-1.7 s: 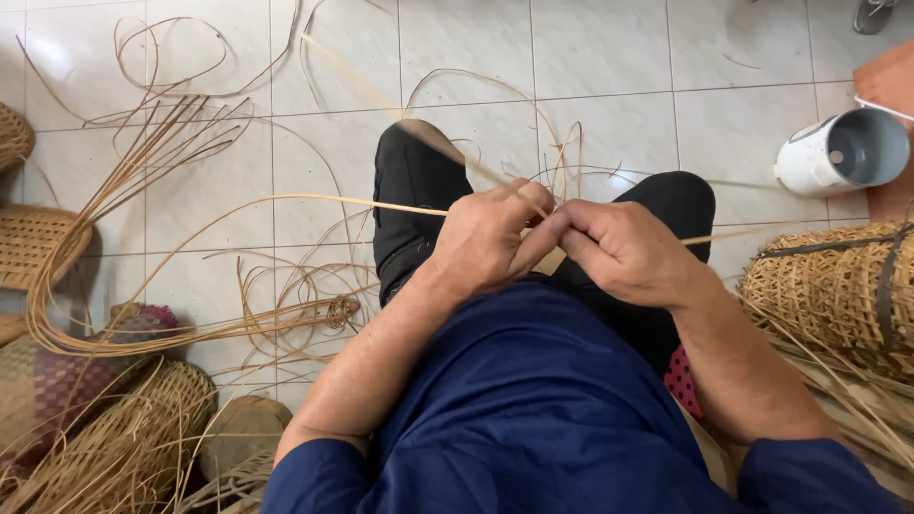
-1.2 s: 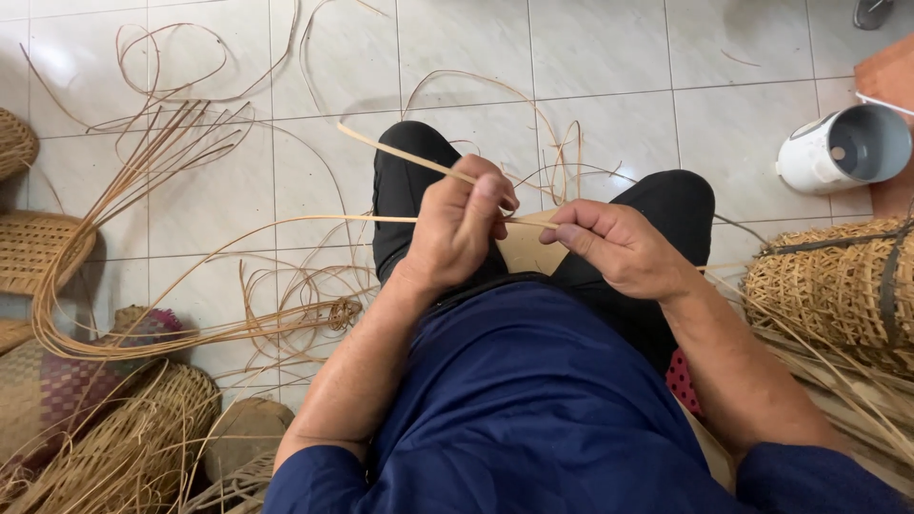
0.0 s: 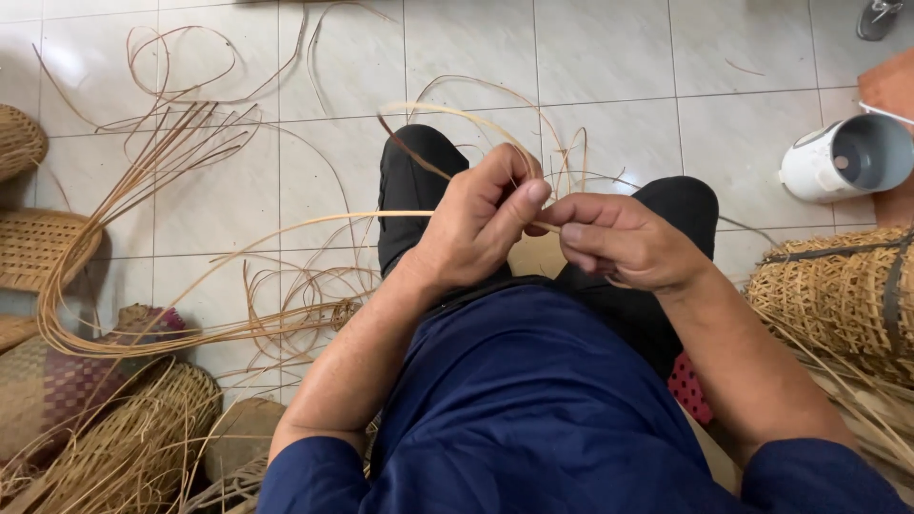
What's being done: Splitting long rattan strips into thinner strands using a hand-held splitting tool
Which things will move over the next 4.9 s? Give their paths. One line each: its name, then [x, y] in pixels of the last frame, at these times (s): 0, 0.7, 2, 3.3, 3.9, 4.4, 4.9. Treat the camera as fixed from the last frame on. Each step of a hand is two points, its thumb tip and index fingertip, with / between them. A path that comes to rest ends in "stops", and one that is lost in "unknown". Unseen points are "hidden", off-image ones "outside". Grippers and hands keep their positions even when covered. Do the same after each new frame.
long pale rattan strip: [546, 226] [558, 226] [519, 221] [543, 233] [543, 235] [547, 204] [522, 221]
left hand: [540, 182]/[535, 202] [542, 219]/[520, 213] [555, 210]/[536, 214] [538, 221]/[528, 226] [512, 244]/[515, 239] [521, 196]/[529, 181] [521, 202]/[524, 193]
right hand: [568, 235]/[535, 233] [580, 234]/[558, 232] [565, 225]/[544, 240] [563, 240]/[531, 234] [599, 242]/[560, 241] [579, 211]/[563, 213] [529, 232]/[530, 224]

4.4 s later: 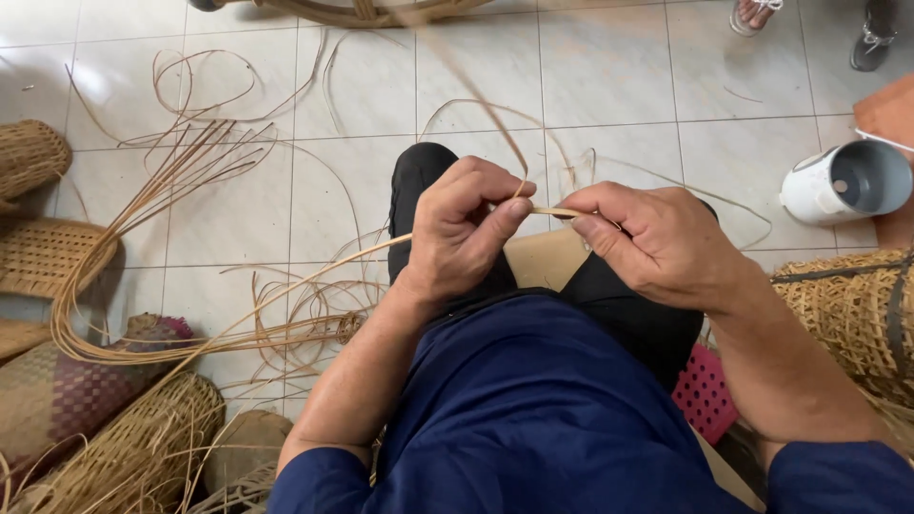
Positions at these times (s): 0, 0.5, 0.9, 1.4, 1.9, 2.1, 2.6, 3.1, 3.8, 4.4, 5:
long pale rattan strip: [551, 211] [527, 229] [528, 220] [506, 249] [520, 251] [516, 256] [517, 256] [503, 249] [537, 232] [528, 263] [519, 276]
left hand: [527, 202]/[535, 189] [526, 210]/[530, 202] [507, 214]/[512, 202] [385, 179]/[406, 177] [468, 226]/[478, 240] [468, 251]/[472, 244] [455, 257]/[450, 284] [485, 247]/[469, 275] [574, 227]/[559, 253] [517, 265]/[513, 284] [525, 272]/[520, 295]
right hand: [582, 218]/[566, 220] [534, 239]/[535, 232] [542, 220]/[535, 224] [563, 246]/[557, 256] [571, 243]/[585, 260] [565, 243]/[572, 256] [573, 238]/[566, 246] [517, 271]/[510, 242] [574, 239]/[572, 234] [533, 267]/[522, 256] [533, 280]/[526, 278]

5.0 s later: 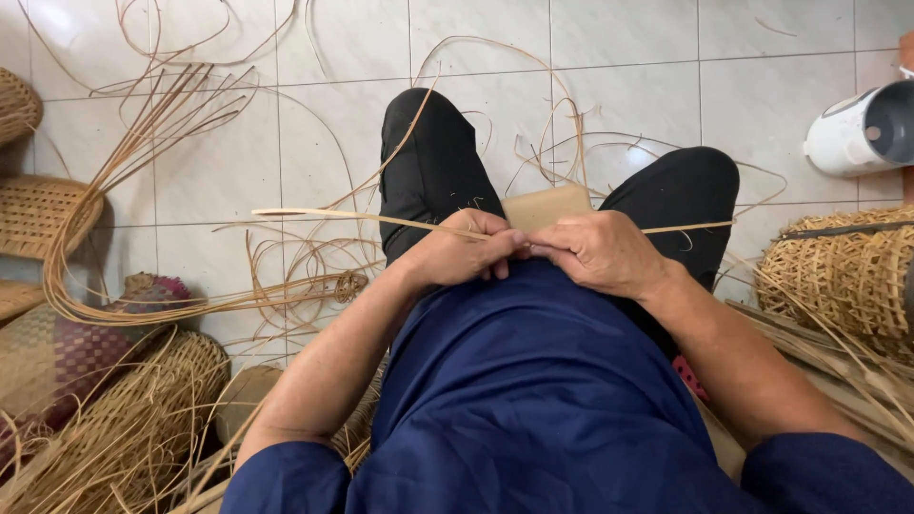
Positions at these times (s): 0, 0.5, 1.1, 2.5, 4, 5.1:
long pale rattan strip: [520, 243] [511, 254] [516, 221] [527, 200] [517, 200] [521, 231]
left hand: [526, 239]/[520, 263] [473, 246]/[478, 265] [492, 206]/[481, 215] [520, 165]/[515, 187] [514, 188]/[513, 199] [508, 228]/[489, 231]
right hand: [535, 248]/[528, 245] [536, 252]/[521, 245] [540, 229]/[541, 232] [551, 207]/[539, 215] [533, 211]/[515, 205] [532, 229]/[532, 241]

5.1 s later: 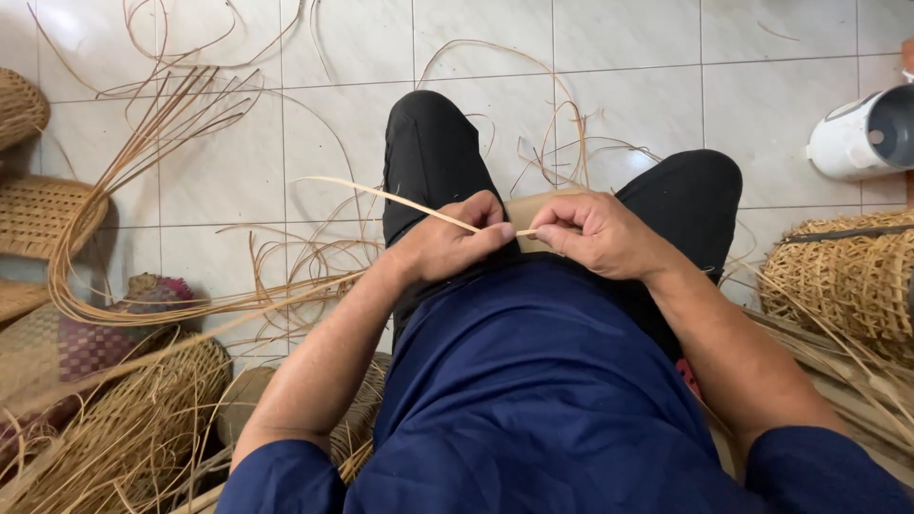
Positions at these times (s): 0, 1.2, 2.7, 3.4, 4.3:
long pale rattan strip: [524, 233] [537, 220] [543, 247] [558, 223] [514, 255]
left hand: [512, 230]/[492, 233] [504, 179]/[539, 203] [435, 194]/[444, 196] [541, 211]/[544, 214] [458, 191]/[481, 205]
right hand: [536, 231]/[535, 243] [544, 229]/[555, 236] [632, 237]/[631, 251] [573, 234]/[579, 235] [531, 256]/[533, 253]

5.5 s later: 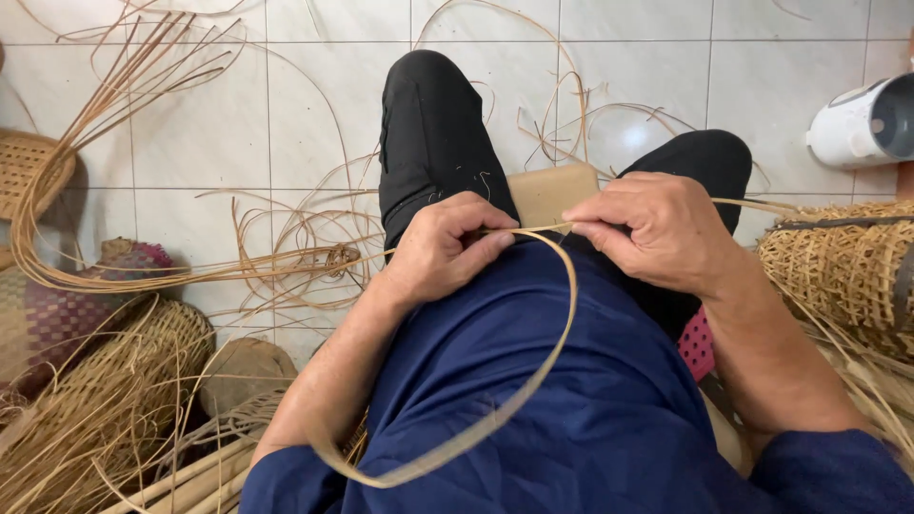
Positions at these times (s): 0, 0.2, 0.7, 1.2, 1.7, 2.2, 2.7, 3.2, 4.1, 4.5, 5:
long pale rattan strip: [540, 228] [534, 234] [539, 215] [546, 210] [517, 216] [578, 205] [543, 195] [545, 201] [511, 205] [548, 195] [519, 204]
left hand: [509, 236]/[513, 228] [514, 237]/[515, 229] [525, 221]/[530, 212] [547, 202]/[539, 200] [453, 156]/[475, 172] [552, 206]/[546, 208] [522, 162]/[525, 174] [518, 222]/[517, 200] [436, 127]/[455, 131] [506, 211]/[508, 202] [478, 175]/[493, 176]
right hand: [570, 218]/[569, 225] [567, 233]/[559, 228] [552, 220]/[539, 233] [551, 217]/[530, 210] [565, 227]/[536, 225] [619, 199]/[585, 201] [561, 203]/[542, 213] [589, 207]/[578, 225] [558, 214]/[554, 224] [605, 192]/[606, 206] [555, 207]/[548, 211]

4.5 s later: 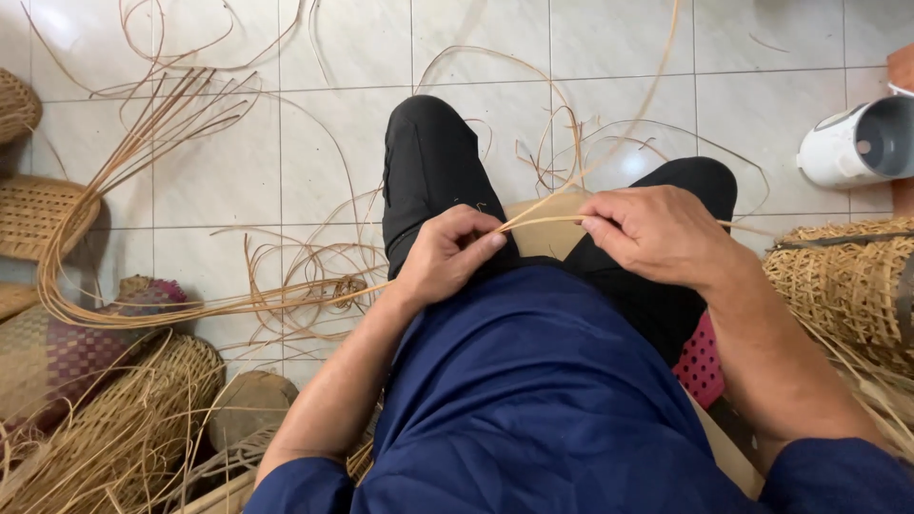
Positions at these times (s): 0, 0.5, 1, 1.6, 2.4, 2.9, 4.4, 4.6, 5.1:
long pale rattan strip: [540, 220] [513, 229] [525, 239] [482, 263] [513, 262] [538, 236] [542, 243] [539, 247] [536, 252]
left hand: [501, 236]/[503, 228] [474, 203]/[488, 203] [380, 216]/[394, 215] [414, 173]/[431, 167] [414, 202]/[433, 203] [502, 244]/[508, 247] [502, 251]/[523, 247] [522, 251]/[540, 245] [518, 252]/[525, 255]
right hand: [593, 216]/[595, 229] [547, 231]/[542, 235] [620, 235]/[611, 238] [495, 260]/[500, 264] [571, 258]/[600, 273] [573, 239]/[569, 221] [606, 247]/[595, 252] [550, 255]/[563, 274] [553, 251]/[545, 269]

